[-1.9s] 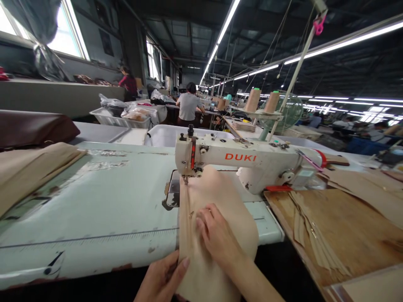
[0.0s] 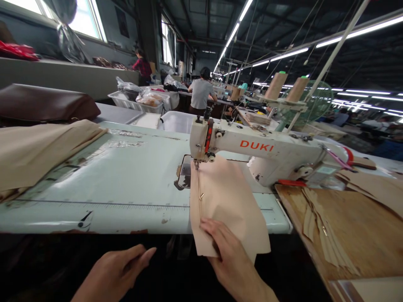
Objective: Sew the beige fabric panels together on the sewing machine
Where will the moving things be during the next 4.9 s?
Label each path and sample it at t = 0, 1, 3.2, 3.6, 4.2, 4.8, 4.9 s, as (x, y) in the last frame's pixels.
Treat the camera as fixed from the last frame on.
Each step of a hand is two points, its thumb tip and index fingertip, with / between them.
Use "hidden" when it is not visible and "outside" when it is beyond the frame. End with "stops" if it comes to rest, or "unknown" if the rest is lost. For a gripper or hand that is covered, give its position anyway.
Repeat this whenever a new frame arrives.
beige fabric panel with sewn zipper: (227, 208) (225, 205) hidden (216, 188) (222, 181) (216, 191) (216, 191)
left hand: (160, 248)/(151, 267) (199, 224)/(207, 228) unknown
right hand: (214, 247)/(200, 226) (208, 236)/(197, 224) unknown

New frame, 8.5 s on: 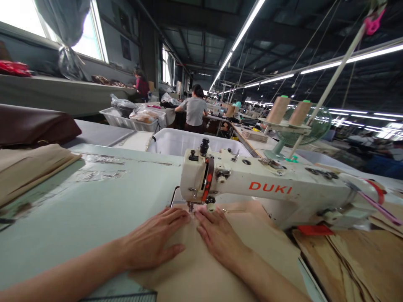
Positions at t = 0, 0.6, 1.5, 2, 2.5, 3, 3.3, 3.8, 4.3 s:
beige fabric panel with sewn zipper: (205, 260) (209, 245) (204, 255) (206, 260) (167, 282) outside outside outside outside
left hand: (182, 246)/(194, 219) (177, 241)/(192, 214) (178, 240)/(193, 213) (176, 242)/(190, 217) (139, 261)/(143, 236) (186, 284)/(179, 279) outside outside unknown
right hand: (201, 226)/(195, 211) (199, 226)/(194, 209) (198, 224)/(194, 209) (201, 223)/(202, 208) (223, 243)/(220, 242) outside/(222, 264) (221, 297)/outside outside outside

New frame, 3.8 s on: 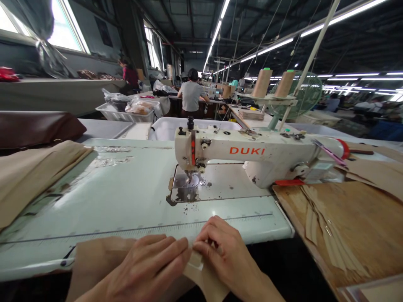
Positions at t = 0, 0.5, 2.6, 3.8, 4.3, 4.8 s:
plain rectangular beige panel: (385, 292) (385, 292) outside hidden hidden (219, 206)
beige zipper strip: hidden hidden hidden (313, 204) (320, 205) (310, 195)
right hand: (193, 243)/(195, 250) (202, 240)/(201, 249) outside (319, 208)/(328, 210) (327, 202)/(329, 211) (297, 190)/(299, 198)

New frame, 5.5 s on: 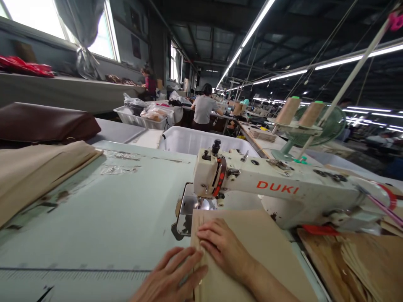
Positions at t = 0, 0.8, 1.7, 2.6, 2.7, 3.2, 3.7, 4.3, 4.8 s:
plain rectangular beige panel: (251, 254) (233, 225) (241, 231) (234, 233) (237, 233) (246, 242) (267, 266) (264, 263) (259, 267)
beige zipper strip: (198, 247) (193, 241) (197, 248) (196, 248) (196, 248) (198, 253) (200, 261) (205, 271) (201, 277)
beige panel with zipper slot: (38, 169) (38, 169) outside outside outside outside (161, 269) (170, 261) (163, 262)
left hand: (188, 285)/(206, 271) (81, 205)/(77, 188) (20, 210)/(12, 200) outside outside unknown
right hand: (203, 241)/(195, 235) (203, 243)/(194, 228) (203, 244)/(195, 230) (204, 244)/(196, 230) (204, 244)/(196, 230) (202, 244)/(195, 230) (202, 250)/(195, 237) (205, 255)/(198, 234) (208, 248)/(199, 231)

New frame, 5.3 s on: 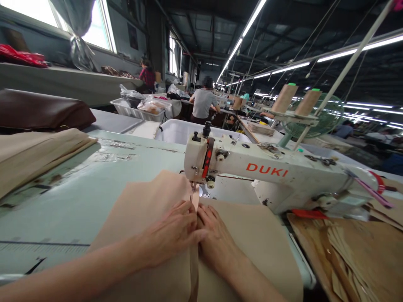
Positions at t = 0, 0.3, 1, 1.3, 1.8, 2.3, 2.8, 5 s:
plain rectangular beige panel: (249, 250) (249, 249) (248, 253) (246, 252) (232, 240) (248, 240) (244, 221) (246, 249)
beige zipper strip: (194, 264) hidden hidden hidden hidden hidden hidden (185, 249)
beige panel with zipper slot: (148, 235) (156, 238) (142, 248) (144, 245) (150, 208) (150, 226) (155, 211) (143, 231)
left hand: (200, 226)/(192, 232) (183, 230)/(189, 205) (180, 229)/(193, 208) (179, 231)/(192, 209) (173, 231)/(185, 210) (184, 233)/(196, 209) (185, 223)/(197, 199) (159, 254)/(149, 279)
right hand: (197, 230)/(186, 214) (196, 232)/(187, 214) (197, 228)/(190, 215) (198, 229)/(189, 216) (189, 222)/(189, 213) (206, 210)/(198, 208) (201, 206)/(190, 194) (199, 277)/(182, 263)

